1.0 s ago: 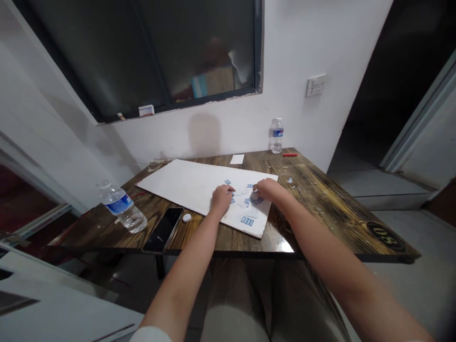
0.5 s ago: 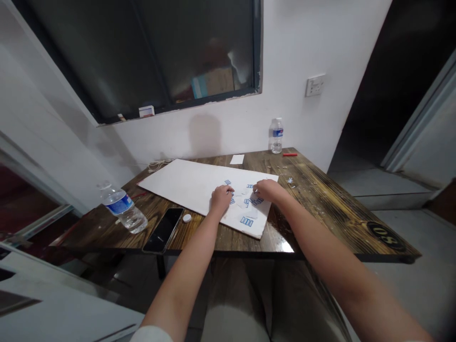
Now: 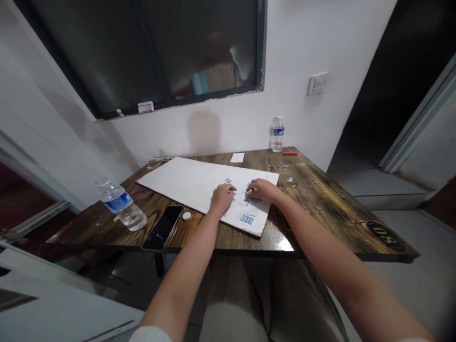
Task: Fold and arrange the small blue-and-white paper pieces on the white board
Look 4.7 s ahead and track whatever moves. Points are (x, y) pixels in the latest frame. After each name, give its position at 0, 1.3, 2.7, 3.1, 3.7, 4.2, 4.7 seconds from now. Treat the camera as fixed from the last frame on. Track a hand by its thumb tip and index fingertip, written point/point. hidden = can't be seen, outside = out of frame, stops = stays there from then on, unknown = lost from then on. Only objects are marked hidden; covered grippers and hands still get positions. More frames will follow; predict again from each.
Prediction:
blue-and-white paper piece: hidden (232, 189) (233, 183) (233, 183) (237, 185) (240, 190) (242, 189)
blue-and-white paper piece: hidden hidden (255, 195) (252, 196) (245, 189) stops
left hand: (231, 192)/(236, 191) (234, 189)/(237, 189) (235, 183)/(234, 186) (234, 183)/(233, 185) (238, 185)/(237, 189) (241, 191)/(243, 195) (241, 189)/(243, 192)
right hand: (247, 196)/(246, 193) (242, 195)/(245, 190) (255, 203)/(250, 194) (254, 201)/(250, 194) (245, 185)/(248, 187) (244, 186)/(246, 187) (243, 185)/(244, 183)

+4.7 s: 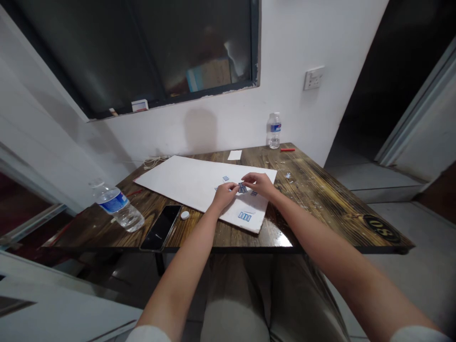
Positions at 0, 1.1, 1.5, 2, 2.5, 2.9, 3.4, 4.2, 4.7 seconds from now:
blue-and-white paper piece: (240, 187) (240, 187) (240, 185) (236, 183) (229, 180) (222, 177) (220, 177) stops
blue-and-white paper piece: hidden hidden hidden hidden hidden (256, 186) (258, 187) (254, 175) (248, 177)
left hand: (238, 187)/(240, 190) (239, 186)/(240, 190) (241, 190)/(241, 191) (236, 188)/(236, 189) (230, 184)/(230, 186) (224, 182)/(224, 183) (222, 181)/(222, 183) stops
right hand: (241, 183)/(241, 181) (241, 182)/(241, 183) (241, 182)/(241, 183) (239, 183)/(243, 183) (244, 186)/(243, 186) (258, 179)/(257, 183) (257, 187)/(260, 187) (252, 175)/(251, 174) (248, 177)/(249, 175)

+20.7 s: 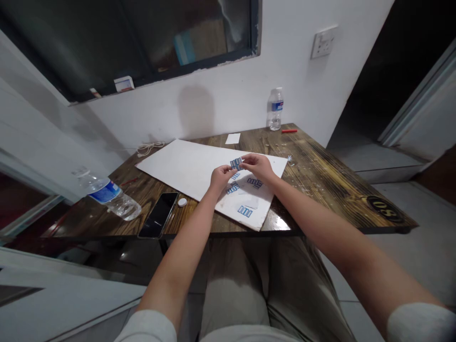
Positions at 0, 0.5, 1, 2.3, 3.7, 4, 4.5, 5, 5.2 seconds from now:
blue-and-white paper piece: (235, 164) (235, 164) (236, 165) (237, 165) (235, 163) (234, 164) (223, 162) stops
right hand: (238, 165)/(240, 160) (238, 166)/(241, 163) (239, 166)/(242, 163) (240, 168)/(243, 161) (237, 167)/(236, 166) (238, 167)/(235, 166) (240, 194)/(235, 183) (237, 190)/(232, 183) (236, 186)/(233, 184)

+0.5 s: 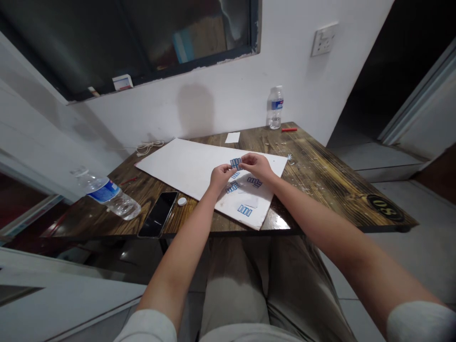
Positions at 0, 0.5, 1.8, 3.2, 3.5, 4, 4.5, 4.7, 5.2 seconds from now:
blue-and-white paper piece: (235, 163) (236, 164) (236, 164) (234, 162) (234, 163) (223, 161) stops
blue-and-white paper piece: (234, 187) (234, 187) (234, 187) (234, 187) (234, 187) (234, 187) (235, 183) (234, 182) (236, 170)
right hand: (237, 165)/(241, 162) (238, 165)/(242, 162) (240, 167)/(242, 160) (237, 166)/(236, 165) (237, 166)/(235, 165) (240, 193)/(235, 183) (237, 189)/(232, 183) (236, 185)/(233, 183) (235, 170)/(236, 173)

